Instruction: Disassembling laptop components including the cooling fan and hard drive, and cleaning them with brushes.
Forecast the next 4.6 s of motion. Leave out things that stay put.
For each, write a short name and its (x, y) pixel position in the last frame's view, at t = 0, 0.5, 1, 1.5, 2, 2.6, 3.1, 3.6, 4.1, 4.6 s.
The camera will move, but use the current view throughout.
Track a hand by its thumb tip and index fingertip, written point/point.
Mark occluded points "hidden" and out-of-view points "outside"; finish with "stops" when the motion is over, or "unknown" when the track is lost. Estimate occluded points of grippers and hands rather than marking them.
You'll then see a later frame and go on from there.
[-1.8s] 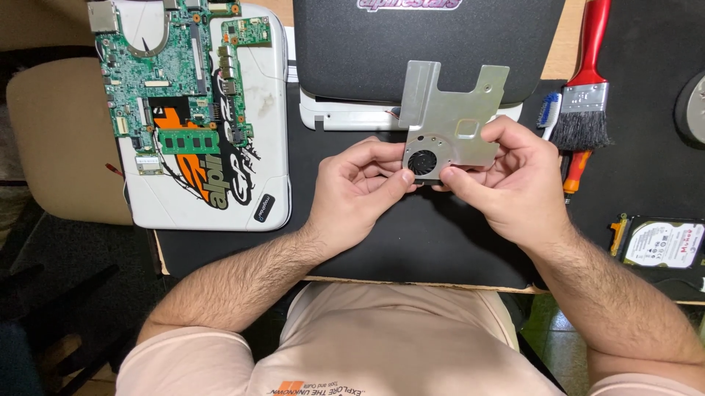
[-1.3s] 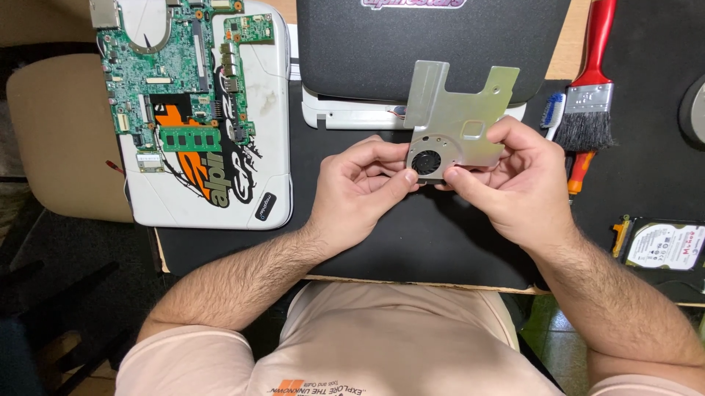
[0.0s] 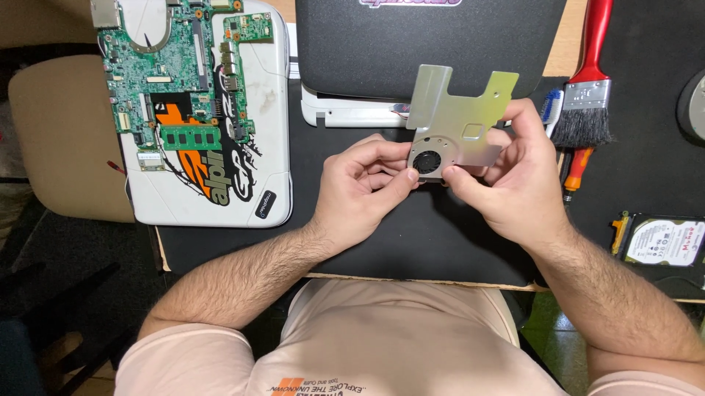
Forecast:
metal heatsink plate with black cooling fan: (455, 124) (489, 154) (476, 179) (474, 176) stops
left hand: (415, 175)/(415, 150) (378, 160)/(384, 168) (443, 244)/(450, 230) (451, 226)/(447, 225) (457, 230)/(451, 224) (460, 225)/(460, 215) (461, 228)/(460, 217) (461, 222)/(457, 218) stops
right hand: (445, 168)/(478, 124) (473, 191)/(523, 157) (474, 221)/(511, 179) (477, 215)/(519, 156) (487, 220)/(487, 212) (496, 200)/(489, 197) stops

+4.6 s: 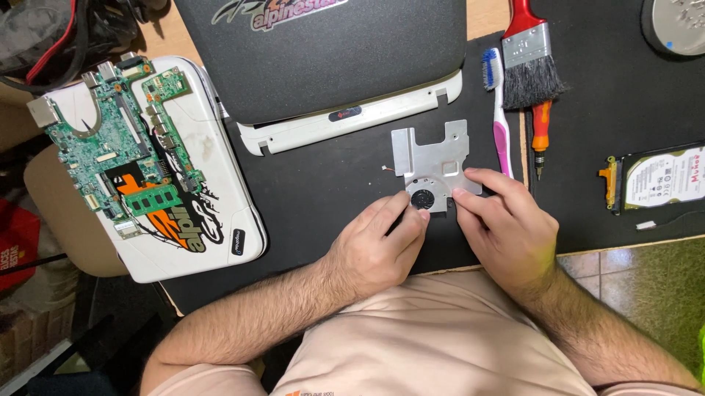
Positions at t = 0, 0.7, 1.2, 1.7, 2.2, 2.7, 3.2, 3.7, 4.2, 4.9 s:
orange-handled screwdriver: (541, 130) (541, 130) (591, 156) (509, 233) (502, 231) stops
left hand: (423, 218)/(420, 216) (417, 229)/(419, 229) (412, 230)/(418, 227) (420, 221)/(433, 202) (416, 224)/(429, 215) (420, 224)/(431, 206) (420, 224)/(429, 202) (420, 226)/(426, 212) (420, 227)/(423, 222) (420, 226)/(430, 213)
right hand: (463, 187)/(456, 188) (533, 143)/(567, 104) (606, 182)/(580, 181) (464, 192)/(508, 223) (459, 188)/(499, 214) stops

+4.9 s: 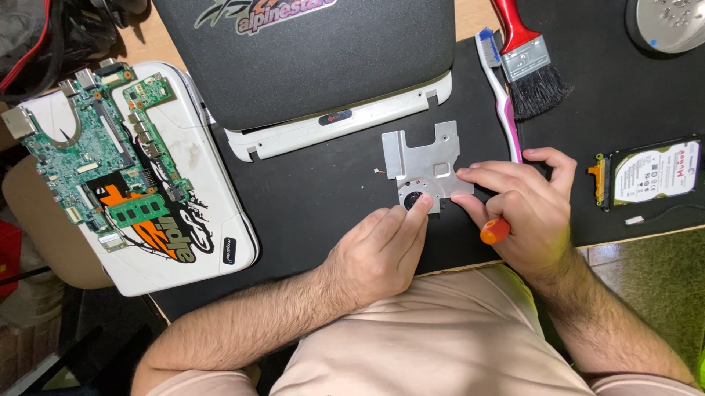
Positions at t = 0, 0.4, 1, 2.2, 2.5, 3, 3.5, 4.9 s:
orange-handled screwdriver: (495, 230) (494, 229) (478, 188) (445, 157) (496, 185) (491, 202) (495, 205) (475, 190)
left hand: (415, 228)/(424, 214) (417, 233)/(425, 217) (410, 246)/(423, 216) (410, 244)/(417, 227) (412, 234)/(419, 223) (418, 216)/(420, 220) (422, 216)/(424, 217) (417, 229)/(424, 215)
right hand: (453, 190)/(494, 216) (452, 189)/(496, 217) (445, 195)/(446, 200) (417, 171)/(448, 136) (472, 185)/(517, 166) (467, 197)/(526, 197) (466, 200)/(532, 200) (442, 186)/(494, 172)

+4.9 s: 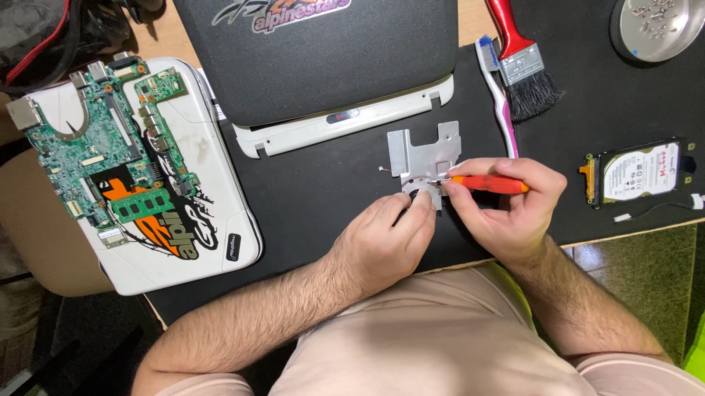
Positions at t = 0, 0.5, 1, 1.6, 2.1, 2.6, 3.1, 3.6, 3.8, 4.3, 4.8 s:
orange-handled screwdriver: (479, 183) (477, 182) (454, 192) (450, 193) (443, 191) (443, 190) (438, 196) (442, 195) (445, 191) (437, 193) (446, 194)
left hand: (423, 221)/(429, 209) (424, 222)/(430, 208) (425, 226)/(430, 207) (424, 228)/(425, 211) (418, 226)/(428, 194) (418, 228)/(427, 203) (419, 221)/(423, 196) (416, 223)/(424, 201) (417, 225)/(423, 207) (414, 227)/(422, 209) (416, 216)/(416, 214)
right hand: (447, 180)/(497, 165) (448, 180)/(492, 164) (436, 192)/(449, 181) (441, 192)/(456, 194) (442, 195)/(459, 195) (440, 195)/(456, 195) (434, 199)/(446, 204) (439, 194)/(453, 199) (440, 194)/(461, 195) (437, 193)/(447, 200) (434, 190)/(458, 197)

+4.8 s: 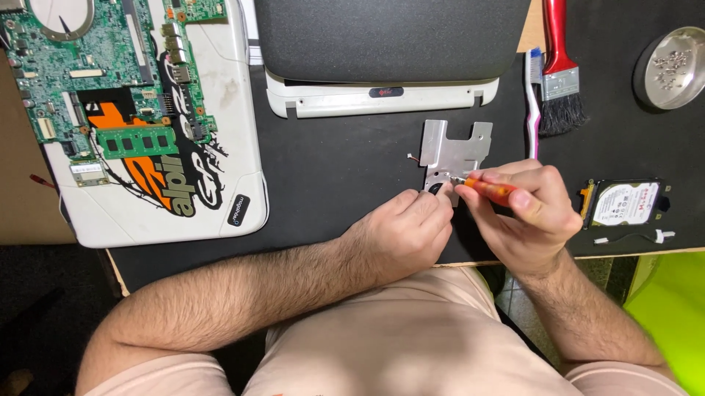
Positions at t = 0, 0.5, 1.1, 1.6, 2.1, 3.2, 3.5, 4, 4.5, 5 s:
metal heatsink plate with black cooling fan: (453, 156) (453, 156) (453, 157) (445, 169) (396, 183) (390, 212) (397, 208) (379, 204) (245, 196) (229, 196)
orange-handled screwdriver: (487, 189) (485, 193) (567, 191) (531, 202) (507, 198) hidden hidden hidden (506, 196) (506, 196)
left hand: (446, 207)/(442, 206) (447, 220)/(444, 208) (460, 219)/(441, 222) (424, 207)/(417, 219) (374, 235)/(363, 234) (351, 240)/(350, 239) (337, 225)/(356, 237) (335, 284)/(291, 218) (172, 265)/(135, 257) (163, 262)/(127, 255)
right hand: (463, 185)/(515, 192) (467, 191)/(504, 188) (541, 185)/(639, 188) (533, 207)/(546, 181) (505, 203)/(511, 178) (419, 210)/(397, 186) (427, 219)/(405, 176) (398, 250)/(390, 168) (254, 249)/(239, 179) (235, 243)/(211, 178)

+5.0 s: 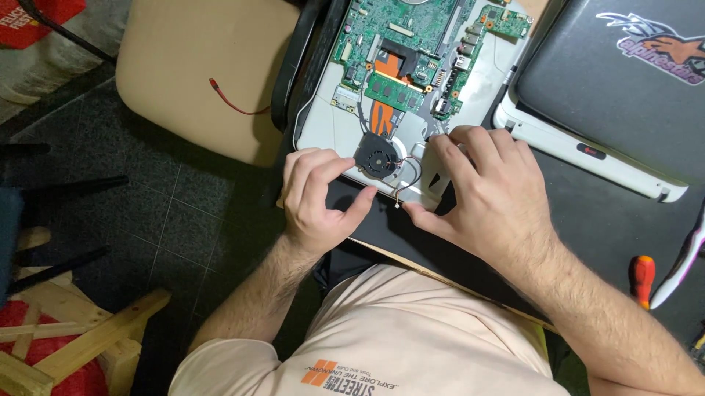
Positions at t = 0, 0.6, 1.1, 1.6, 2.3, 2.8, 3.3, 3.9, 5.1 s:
metal heatsink plate with black cooling fan: (408, 163) (404, 160) (405, 159) (398, 158) (384, 142) stops
pink and white toothbrush: (692, 249) (692, 249) (692, 249) (692, 249) (692, 249) (692, 249) (692, 249) (692, 249) (628, 219)
small black cable with white connectors: outside outside outside outside outside outside (687, 358) (621, 279) (586, 200)
left hand: (372, 182)/(350, 163) (371, 178)/(354, 164) (372, 176)/(356, 163) (367, 178)/(349, 163) (537, 310)/(490, 294) (683, 380)/(665, 363) (677, 356)/(654, 344) (648, 266)/(642, 263) (612, 191)/(608, 166)
right hand: (410, 200)/(439, 139) (404, 201)/(433, 128) (406, 201)/(435, 135) (398, 199)/(425, 138) (515, 301)/(519, 306) outside outside (704, 280)/(694, 273) (619, 225)/(640, 204)

